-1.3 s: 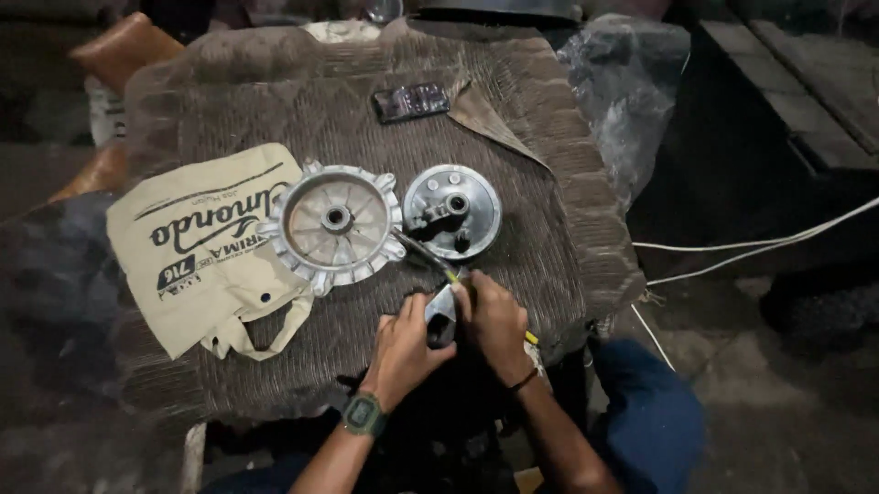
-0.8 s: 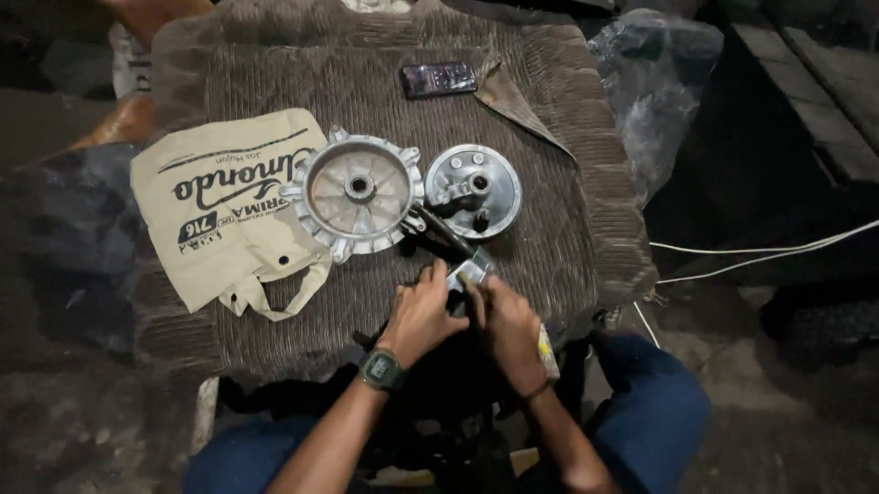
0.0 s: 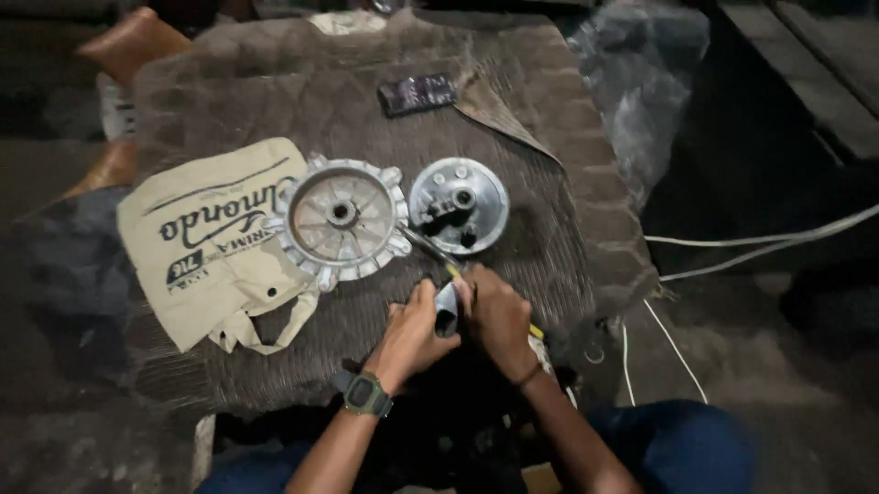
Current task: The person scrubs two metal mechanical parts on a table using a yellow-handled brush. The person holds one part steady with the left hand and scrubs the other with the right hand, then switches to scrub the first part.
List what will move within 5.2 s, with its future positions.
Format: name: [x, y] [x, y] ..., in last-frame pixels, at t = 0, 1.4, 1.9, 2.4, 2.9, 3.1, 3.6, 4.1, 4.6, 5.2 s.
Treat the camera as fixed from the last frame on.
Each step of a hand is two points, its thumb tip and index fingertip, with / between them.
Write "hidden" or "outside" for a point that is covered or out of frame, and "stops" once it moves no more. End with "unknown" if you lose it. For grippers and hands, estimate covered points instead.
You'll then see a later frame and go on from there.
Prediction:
yellow-handled brush: [494, 301] [489, 333] [497, 295] [509, 278] [507, 263] [505, 268] [482, 272] [479, 287] [487, 277] [484, 272]
left hand: [456, 338]/[435, 300] [453, 339]/[434, 297] [456, 336]/[435, 298] [460, 337]/[459, 283] [461, 337]/[461, 291] [459, 335]/[459, 290] [459, 337]/[439, 279] [458, 340]/[436, 291] [459, 338]/[436, 289] [460, 336]/[441, 295]
right hand: [454, 283]/[468, 288] [455, 305]/[467, 310] [463, 284]/[471, 280] [486, 292]/[480, 274] [488, 282]/[493, 263] [497, 277]/[504, 266] [473, 286]/[485, 268] [476, 295]/[485, 270] [483, 290]/[495, 268] [469, 292]/[484, 271]

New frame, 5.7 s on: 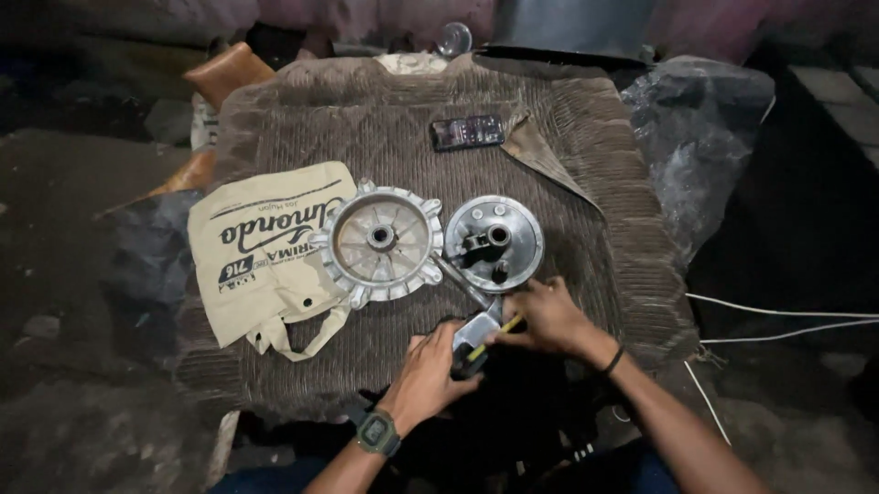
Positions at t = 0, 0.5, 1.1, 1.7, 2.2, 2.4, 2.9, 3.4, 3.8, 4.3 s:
yellow-handled brush: [514, 322] [523, 315] [539, 293] [517, 327] [525, 312] [541, 293] [534, 298] [530, 297] [510, 320] [523, 307]
left hand: [480, 381]/[468, 333] [452, 365]/[446, 306] [456, 154]/[440, 97] [474, 366]/[452, 297] [483, 381]/[463, 322] [481, 382]/[466, 328] [476, 384]/[466, 331] stops
right hand: [501, 338]/[517, 317] [504, 333]/[525, 318] [513, 320]/[539, 305] [500, 335]/[531, 326] [502, 328]/[523, 306] [514, 314]/[530, 291] [506, 321]/[533, 303] [503, 320]/[529, 305] [494, 333]/[518, 312] [499, 321]/[525, 307]

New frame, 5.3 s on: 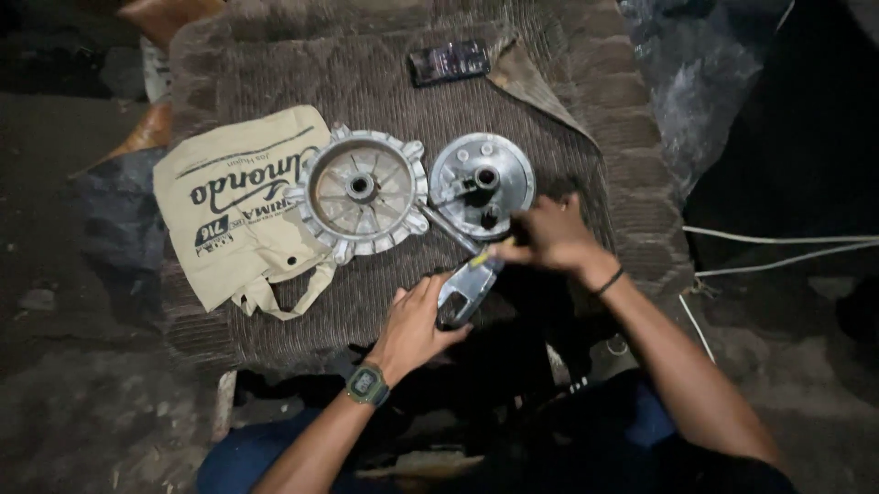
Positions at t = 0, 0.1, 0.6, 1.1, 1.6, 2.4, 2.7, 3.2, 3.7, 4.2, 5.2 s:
yellow-handled brush: [516, 237] [495, 266] [503, 261] [520, 236] [521, 236] [522, 234] [520, 238] [523, 232] [505, 245] [499, 261] [513, 245]
right hand: [489, 262]/[513, 241] [484, 278]/[503, 256] [482, 275]/[503, 254] [493, 259]/[521, 240] [483, 267]/[508, 240] [487, 260]/[515, 232] [487, 264]/[511, 232] [493, 260]/[519, 240] [490, 276]/[507, 248] [483, 280]/[505, 259] [486, 269]/[508, 253]

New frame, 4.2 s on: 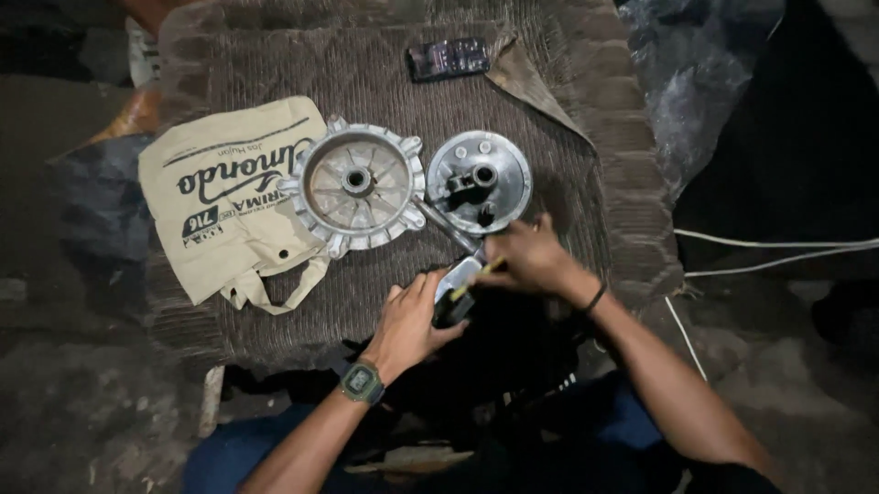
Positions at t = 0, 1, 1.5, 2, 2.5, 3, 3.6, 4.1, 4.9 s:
yellow-handled brush: [496, 262] [510, 246] [520, 232] [513, 238] [490, 265] [494, 270] [499, 252] [499, 259] [521, 238]
left hand: [464, 327]/[448, 275] [464, 328]/[449, 275] [466, 326]/[450, 274] [465, 326]/[449, 275] [462, 327]/[448, 273] [461, 328]/[449, 274] [463, 328]/[449, 275] [465, 328]/[448, 272] [469, 352]/[456, 290]
right hand: [479, 280]/[502, 260] [483, 269]/[505, 254] [491, 255]/[512, 234] [489, 262]/[509, 246] [477, 283]/[494, 263] [487, 274]/[502, 259] [478, 273]/[500, 262] [479, 280]/[500, 266] [486, 264]/[504, 254]

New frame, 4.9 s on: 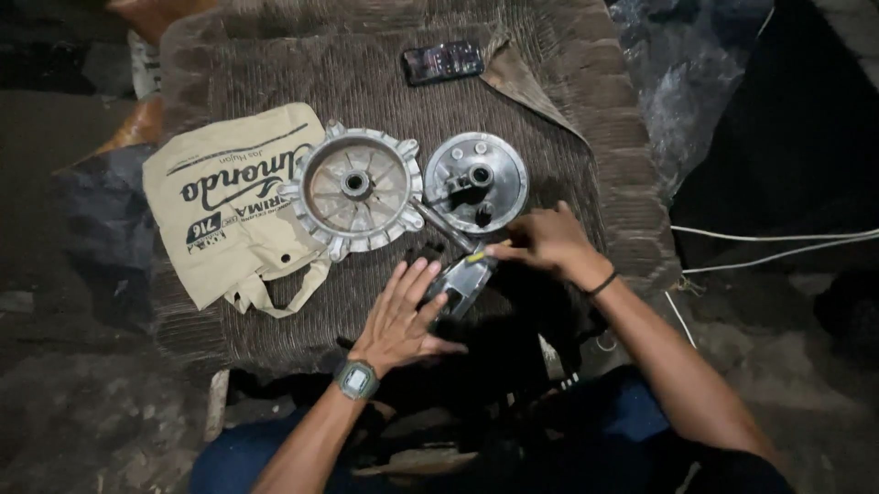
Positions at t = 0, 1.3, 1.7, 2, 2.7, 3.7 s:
left hand: [467, 352]/[452, 291] [461, 331]/[442, 280] [464, 327]/[445, 278] [466, 327]/[445, 279] [464, 333]/[445, 281] [459, 330]/[446, 280]

